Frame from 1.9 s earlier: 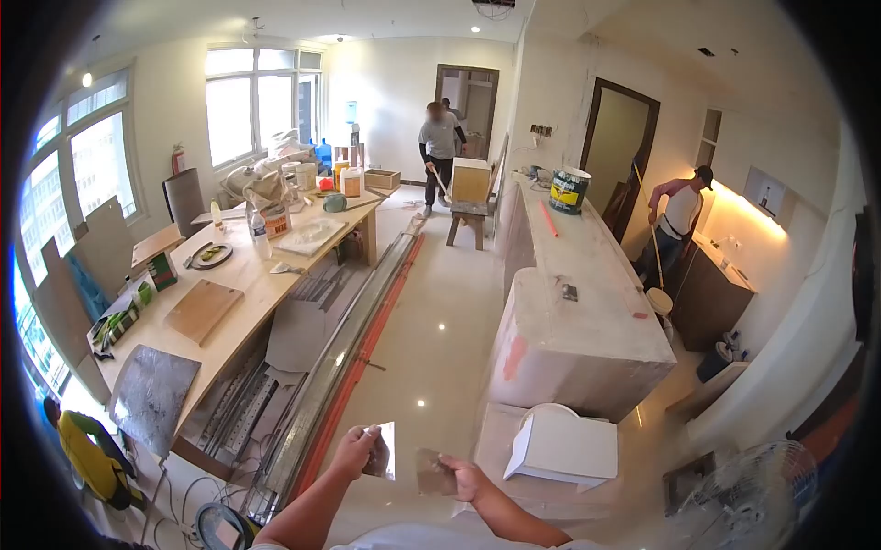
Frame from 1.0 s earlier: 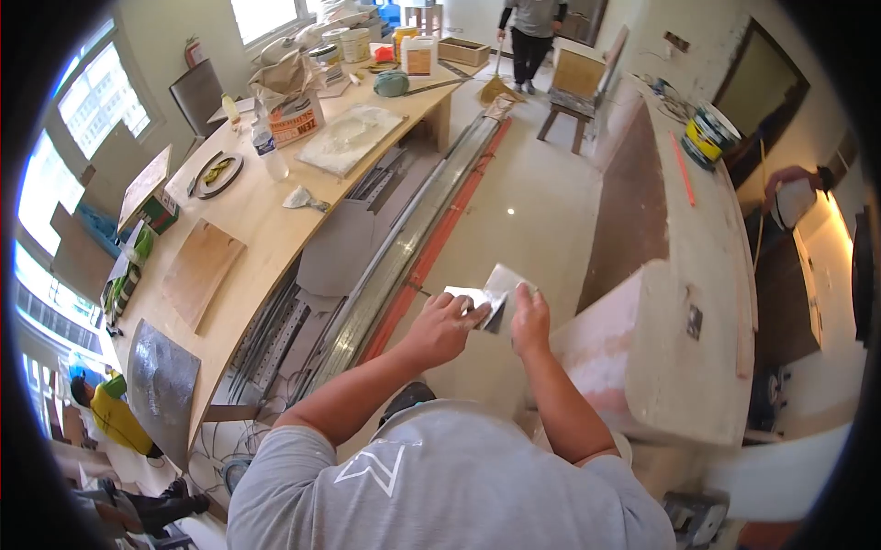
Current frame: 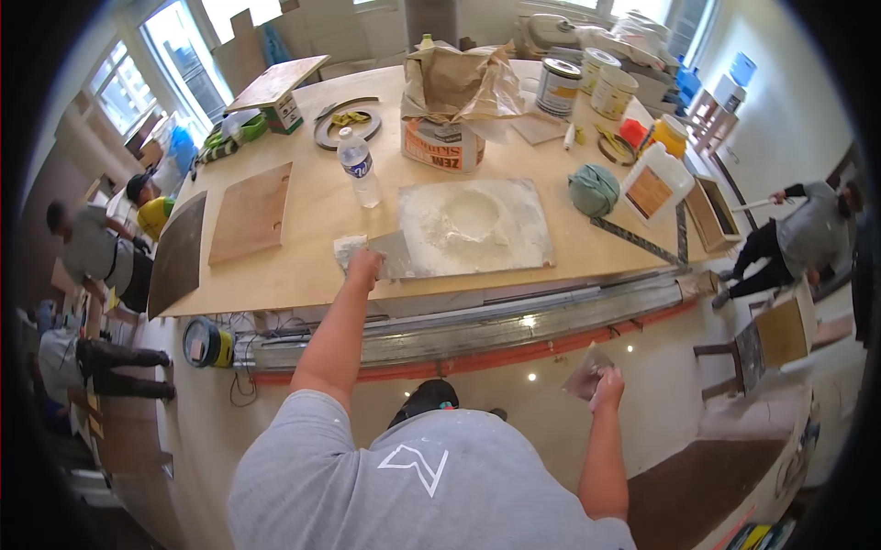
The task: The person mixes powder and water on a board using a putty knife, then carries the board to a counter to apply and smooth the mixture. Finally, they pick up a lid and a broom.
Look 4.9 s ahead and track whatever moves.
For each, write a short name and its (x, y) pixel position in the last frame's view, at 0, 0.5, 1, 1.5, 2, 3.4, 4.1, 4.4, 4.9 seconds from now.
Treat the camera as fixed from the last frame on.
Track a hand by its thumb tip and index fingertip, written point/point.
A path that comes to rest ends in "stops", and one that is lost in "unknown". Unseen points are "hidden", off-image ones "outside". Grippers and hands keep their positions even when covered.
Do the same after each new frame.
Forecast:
flat metal putty scraper: (390, 254) (409, 230) (431, 182) (448, 175) (417, 203) (434, 246) (446, 271) (448, 265) (454, 245)
flat metal putty scraper: (588, 373) (586, 275) (586, 240) stops
left hand: (386, 263)/(383, 257) (396, 236)/(395, 231) (429, 190)/(429, 188) (451, 180)/(452, 177) (410, 198)/(402, 195) (429, 241)/(421, 239) (442, 266)/(428, 264) (444, 263)/(431, 263) (447, 242)/(435, 241)
right hand: (602, 372)/(602, 365) (590, 262)/(599, 260) (580, 231)/(595, 218) stops

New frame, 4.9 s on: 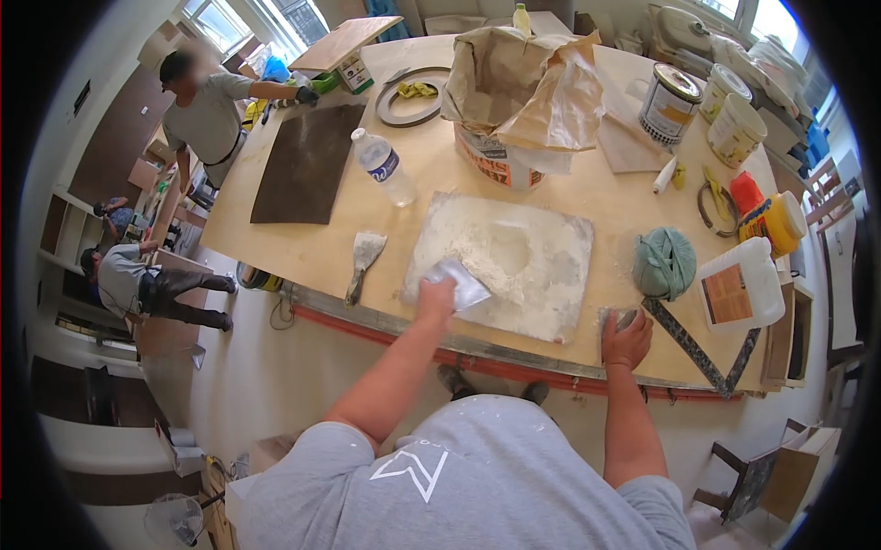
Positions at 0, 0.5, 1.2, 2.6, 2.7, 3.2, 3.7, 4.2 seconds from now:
flat metal putty scraper: (461, 285) (447, 232) (489, 189) (519, 280) (533, 287) (559, 259) (427, 274) (441, 255)
left hand: (452, 281)/(444, 273) (447, 232)/(444, 229) (484, 201)/(489, 198) (519, 301)/(531, 282) (530, 308)/(540, 286) (558, 273)/(551, 259) (422, 273)/(420, 264) (443, 252)/(441, 246)

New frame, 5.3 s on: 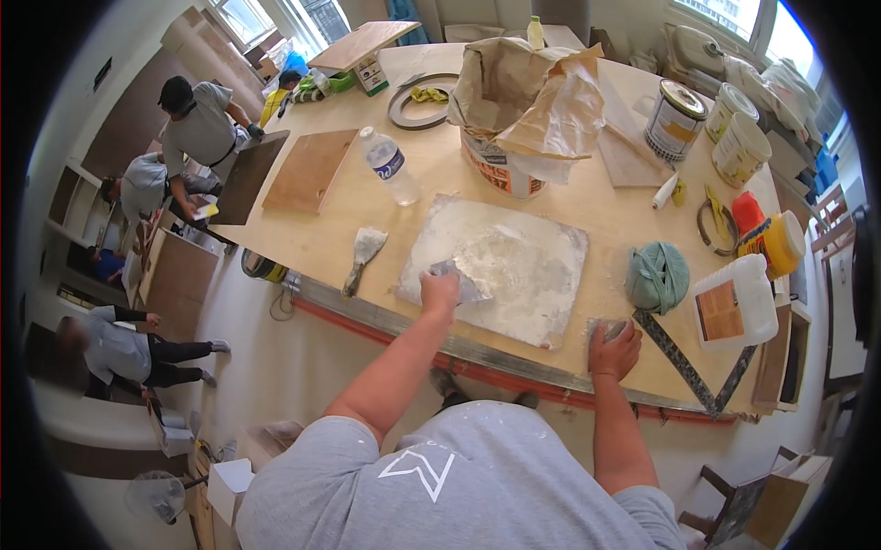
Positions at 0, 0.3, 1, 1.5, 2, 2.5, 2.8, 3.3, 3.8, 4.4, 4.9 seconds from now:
flat metal putty scraper: (461, 282) (428, 266) (446, 225) (506, 212) (505, 240) (494, 267) (428, 268) (483, 229) (496, 241) (471, 246) (468, 243)
left hand: (452, 275)/(441, 272) (422, 263)/(419, 257) (442, 219)/(444, 212) (486, 210)/(500, 200) (493, 245)/(508, 247) (475, 271)/(484, 262) (423, 265)/(425, 261) (476, 241)/(474, 229) (487, 248)/(486, 246) (454, 250)/(466, 250) (460, 250)/(469, 254)

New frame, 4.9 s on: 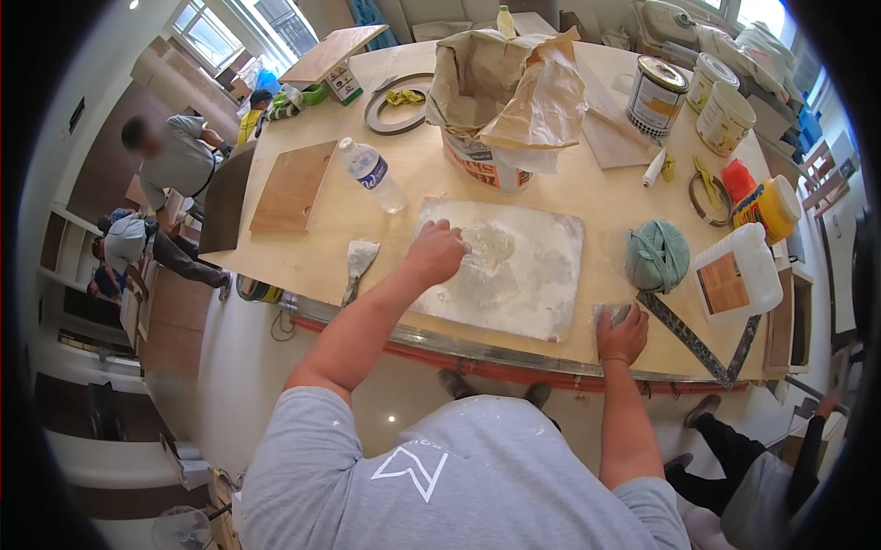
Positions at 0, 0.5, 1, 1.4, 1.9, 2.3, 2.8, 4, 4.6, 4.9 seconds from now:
flat metal putty scraper: (463, 245) (483, 262) (471, 235) (468, 228) (492, 250) (463, 259) (410, 274) (425, 289) (416, 291) (412, 294)
clear plastic water bottle with blue label: (373, 175) (373, 175) (373, 175) (373, 175) (373, 175) (373, 175) (373, 175) (572, 289) (532, 264) (528, 266)
left hand: (455, 253)/(464, 256) (464, 261)/(471, 263) (465, 224)/(461, 225) (457, 231)/(461, 230) (476, 249)/(479, 252) (452, 264)/(458, 268) (404, 277)/(405, 271) (417, 286)/(416, 280) (407, 288)/(405, 283) (404, 289)/(403, 285)
right hand: (609, 311)/(634, 304) (609, 311)/(635, 304) (609, 311)/(635, 304) (609, 311)/(635, 304) (610, 311)/(635, 304) (614, 315)/(643, 303) (387, 203)/(418, 163) (562, 299)/(571, 265) (546, 280)/(550, 267) (544, 280)/(547, 266)

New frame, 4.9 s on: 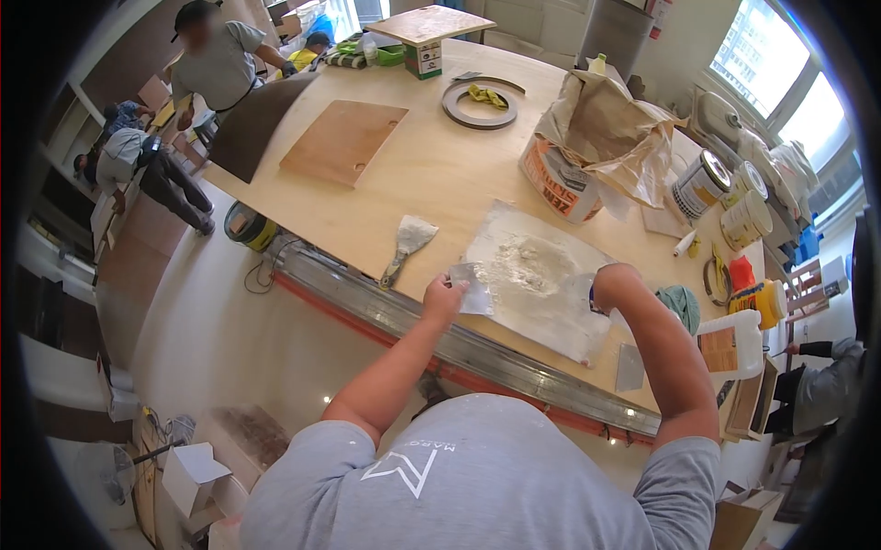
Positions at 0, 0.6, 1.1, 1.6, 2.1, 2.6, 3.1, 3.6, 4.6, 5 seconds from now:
flat metal putty scraper: (471, 289) (468, 291) (467, 292) (467, 292) (466, 293) (465, 292) (468, 293) (468, 291) (481, 284) (487, 279)
clear plastic water bottle with blue label: (592, 294) (586, 292) (590, 286) (594, 290) (602, 277) (597, 291) (606, 273) (606, 287) (606, 282) (602, 290)
left hand: (466, 282)/(462, 278) (462, 285)/(459, 281) (462, 286)/(460, 281) (460, 286)/(459, 283) (461, 287)/(459, 283) (462, 286)/(458, 285) (461, 287)/(458, 286) (462, 289)/(459, 285) (479, 284)/(472, 277) (489, 276)/(482, 268)
right hand: (610, 310)/(611, 299) (609, 309)/(609, 300) (609, 302)/(608, 294) (608, 303)/(610, 301) (618, 290)/(616, 283) (612, 303)/(610, 298) (617, 279)/(617, 279) (619, 296)/(618, 294) (613, 290)/(614, 288) (618, 303)/(617, 297)

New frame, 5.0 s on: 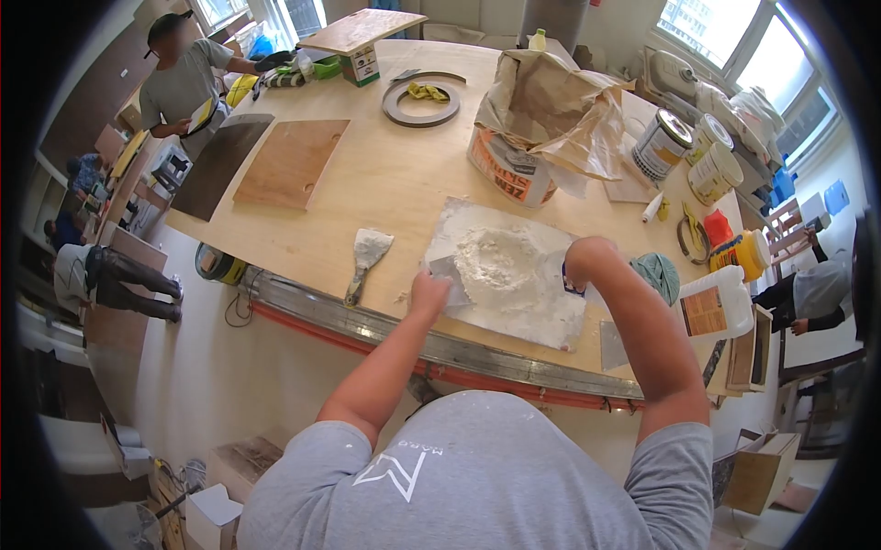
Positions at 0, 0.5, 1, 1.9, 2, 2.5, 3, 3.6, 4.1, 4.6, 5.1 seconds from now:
flat metal putty scraper: (449, 280) (442, 254) (489, 208) (451, 255) (431, 275) (462, 270) (507, 249) (513, 257) (487, 244) (436, 266) (432, 266)
clear plastic water bottle with blue label: (569, 274) (575, 301) (605, 356) (647, 384) (647, 385) (643, 390) (640, 393) (619, 356) (586, 292) (578, 267) (572, 252)
left hand: (451, 278)/(443, 270) (444, 252)/(441, 250) (485, 213)/(490, 211) (450, 251)/(444, 242) (429, 268)/(425, 263) (462, 269)/(453, 251) (506, 262)/(504, 244) (507, 267)/(507, 264) (480, 257)/(492, 252) (433, 269)/(434, 263) (432, 267)/(433, 263)
right hand: (586, 286)/(585, 278) (574, 308)/(583, 293) (605, 359)/(602, 337) (649, 386)/(647, 373) (649, 388)/(648, 374) (645, 392)/(646, 377) (639, 396)/(645, 377) (613, 360)/(625, 340) (596, 305)/(603, 288) (571, 277)/(572, 265) (564, 258)/(566, 246)

